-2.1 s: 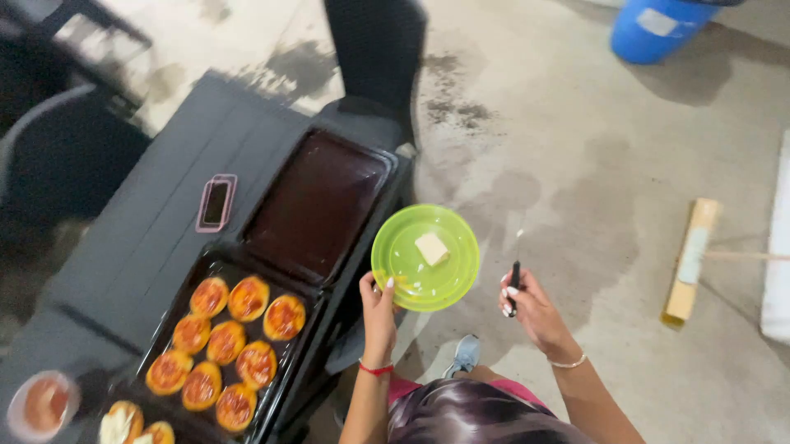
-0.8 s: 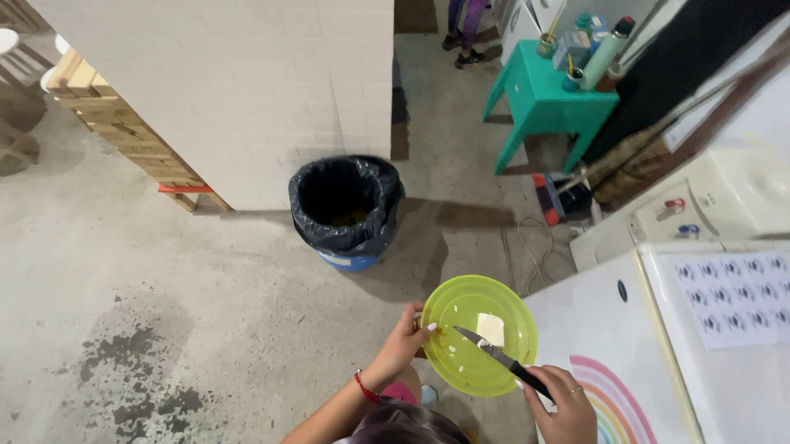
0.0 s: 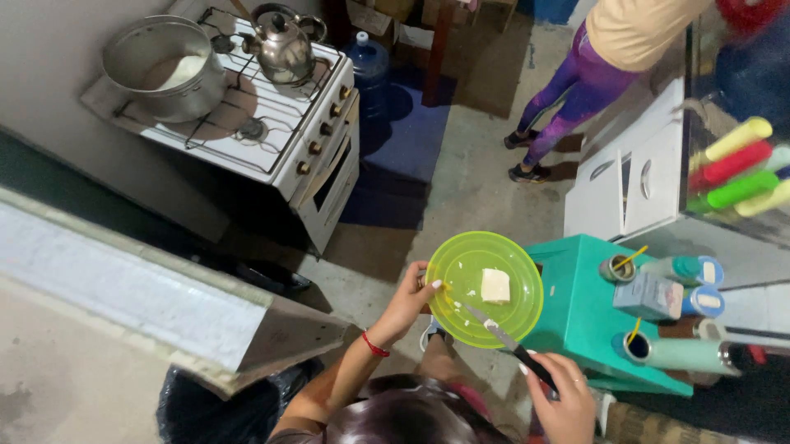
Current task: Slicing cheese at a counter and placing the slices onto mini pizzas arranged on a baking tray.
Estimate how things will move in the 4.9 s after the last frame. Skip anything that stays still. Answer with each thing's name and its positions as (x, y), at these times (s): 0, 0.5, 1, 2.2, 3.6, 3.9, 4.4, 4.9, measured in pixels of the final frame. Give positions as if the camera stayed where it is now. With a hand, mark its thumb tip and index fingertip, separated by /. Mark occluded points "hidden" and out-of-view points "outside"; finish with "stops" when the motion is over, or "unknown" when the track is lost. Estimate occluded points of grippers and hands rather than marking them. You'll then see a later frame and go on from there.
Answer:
green plastic plate: (484, 290) (463, 46) outside outside stops
black-handled knife: (511, 345) (497, 53) outside outside outside outside stops
small cheese chunk: (495, 286) (470, 38) outside outside stops
left hand: (439, 280)/(439, 270) (433, 68)/(426, 65) outside outside outside outside outside outside
right hand: (529, 369)/(533, 354) (517, 57)/(514, 49) outside outside outside stops

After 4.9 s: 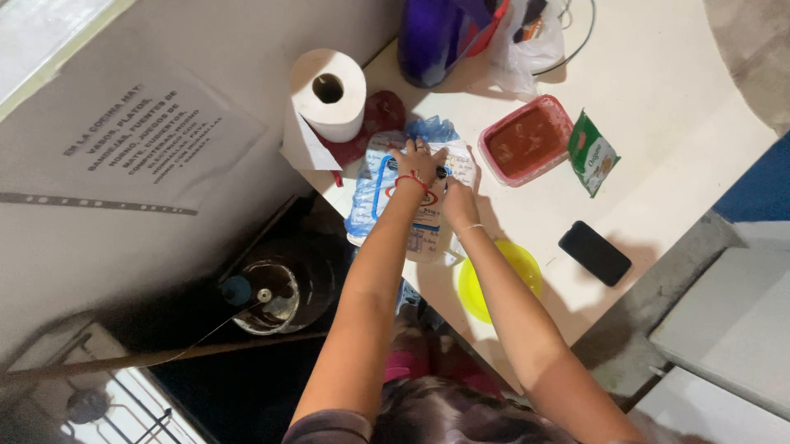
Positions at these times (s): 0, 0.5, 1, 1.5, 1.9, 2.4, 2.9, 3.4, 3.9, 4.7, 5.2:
black-handled knife: (447, 179) (445, 185) (446, 194) (446, 197) (446, 206) (446, 206) (453, 223) (524, 218) (499, 245) (482, 223) (503, 219)
large cheese slab: hidden hidden hidden hidden hidden hidden hidden hidden (451, 177) (458, 199) (457, 164)
left hand: (441, 160)/(438, 150) (435, 162)/(445, 151) (435, 172)/(446, 151) (430, 167)/(446, 152) (432, 167)/(445, 153) (436, 170)/(445, 154) (430, 165)/(442, 150) (457, 212)/(460, 176) (481, 195)/(488, 187) (478, 199)/(484, 198) (473, 188)/(492, 187)
right hand: (452, 190)/(448, 181) (448, 199)/(449, 186) (450, 214)/(450, 199) (444, 215)/(447, 197) (443, 228)/(445, 212) (444, 231)/(445, 214) (453, 246)/(452, 224) (540, 238)/(533, 225) (511, 256)/(504, 245) (493, 241)/(487, 225) (514, 235)/(506, 219)

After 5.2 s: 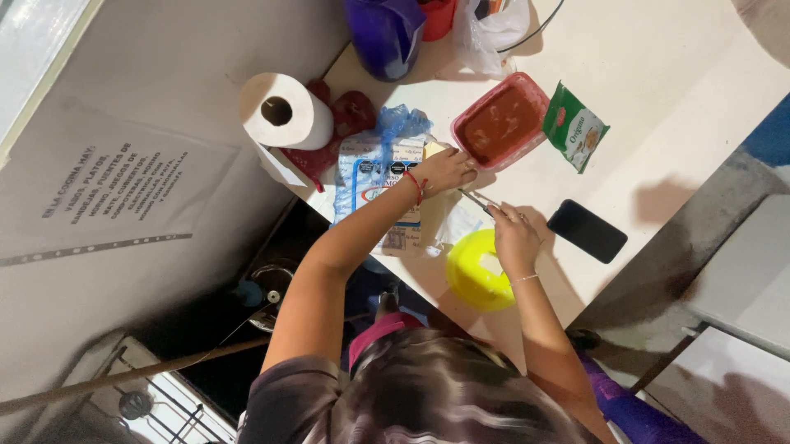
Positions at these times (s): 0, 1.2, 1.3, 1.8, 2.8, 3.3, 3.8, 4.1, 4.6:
green plastic plate: (484, 269) (484, 269) (484, 269) (484, 269) (483, 269) (431, 370) outside outside outside
black-handled knife: (485, 206) (498, 215) (503, 228) (516, 295) (522, 242) (453, 328) outside outside outside
small cheese chunk: (491, 263) (491, 263) (491, 263) (491, 263) (492, 270) (428, 386) outside outside outside
large cheese slab: (436, 153) (428, 119) (434, 124) (476, 282) (477, 282) (429, 390) outside outside outside
left hand: (456, 176)/(473, 173) (423, 139)/(424, 101) (426, 145)/(435, 107) (467, 300)/(483, 281) (458, 280)/(444, 273) (409, 405)/(398, 402) outside outside outside
right hand: (498, 221)/(489, 206) (509, 234)/(501, 214) (514, 248)/(508, 228) (524, 311)/(521, 301) (517, 262)/(519, 258) (459, 351)/(466, 348) outside outside outside

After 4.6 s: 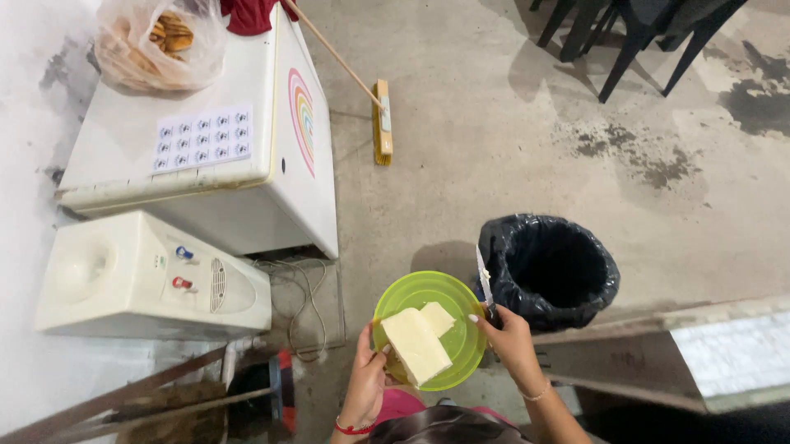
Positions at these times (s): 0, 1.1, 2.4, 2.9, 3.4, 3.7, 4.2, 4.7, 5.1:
green plastic plate: (430, 331) outside outside outside outside outside outside outside outside
black-handled knife: (488, 291) outside outside outside outside outside outside outside outside
small cheese chunk: (437, 318) outside outside outside outside outside stops
large cheese slab: (416, 345) outside outside outside outside outside stops
left hand: (388, 347)/(378, 319) outside outside outside outside outside outside outside outside
right hand: (473, 318)/(476, 311) outside outside outside outside outside outside outside outside

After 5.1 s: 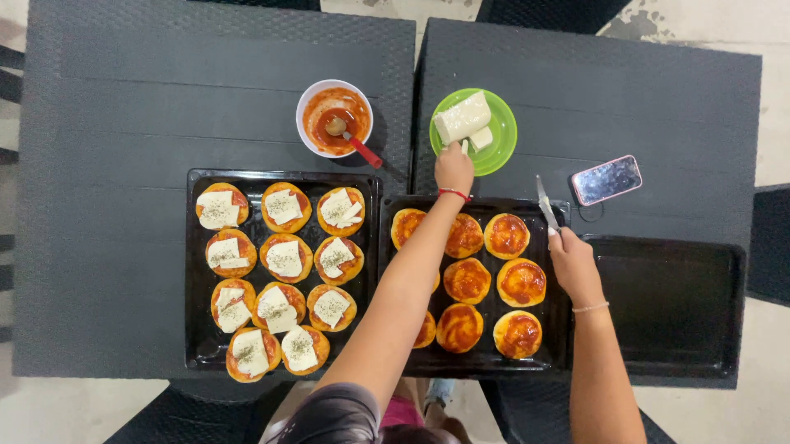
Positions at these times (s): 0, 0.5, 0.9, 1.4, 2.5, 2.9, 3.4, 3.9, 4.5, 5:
black-handled knife: (548, 213) (576, 336) (535, 261) (498, 167) (485, 172) (515, 215) (516, 184) (496, 156) (489, 150) (484, 154)
small cheese slice: (465, 147) (472, 229) (465, 227) stops
small cheese slice: hidden hidden hidden hidden (461, 151) (463, 205) (455, 236) stops
left hand: (464, 156)/(460, 156) (460, 220)/(467, 222) (456, 215)/(453, 211) (464, 183)/(469, 173) (476, 155)/(462, 159) (462, 209)/(465, 202) (450, 242)/(452, 238) (464, 186)/(465, 177) (466, 155)/(471, 137) (471, 147)/(467, 143)
right hand: (553, 234)/(554, 248) (575, 360)/(566, 368) (534, 281)/(535, 292) (504, 184)/(512, 192) (489, 181)/(497, 192) (520, 235)/(527, 243) (523, 201)/(532, 212) (506, 170)/(514, 177) (500, 168)/(504, 172) (496, 172)/(503, 182)

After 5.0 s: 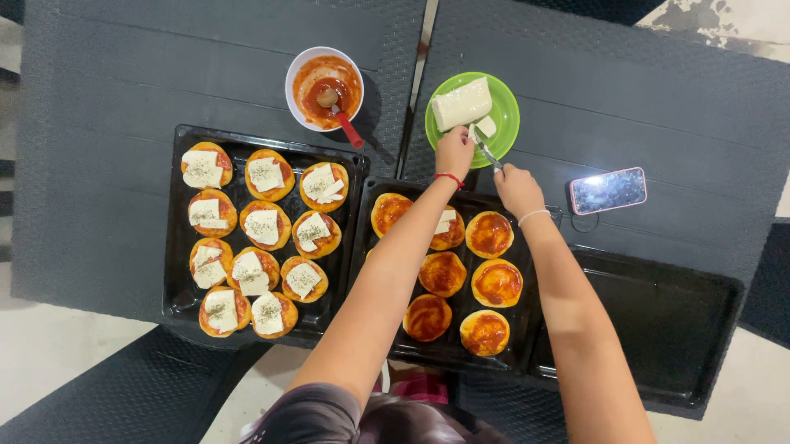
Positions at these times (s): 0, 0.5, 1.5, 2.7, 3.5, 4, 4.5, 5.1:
black-handled knife: (486, 150) (515, 205) (470, 150) (458, 139) (480, 226) (466, 137) (458, 137) (455, 152)
small cheese slice: (473, 133) (453, 246) (446, 246) stops
wide cheese slice: hidden hidden hidden (445, 122) (407, 220) hidden hidden hidden
left hand: (474, 140)/(471, 136) (446, 250)/(451, 246) (445, 145)/(425, 108) (440, 135)/(428, 117) (407, 220)/(410, 207) (436, 161)/(432, 138) (440, 144)/(428, 129) (458, 132)/(434, 115)
right hand: (496, 172)/(502, 183) (516, 227)/(517, 238) (477, 174)/(481, 183) (461, 154)/(469, 163) (482, 251)/(487, 251) (472, 154)/(477, 163) (463, 153)/(469, 160) (452, 158)/(458, 167)

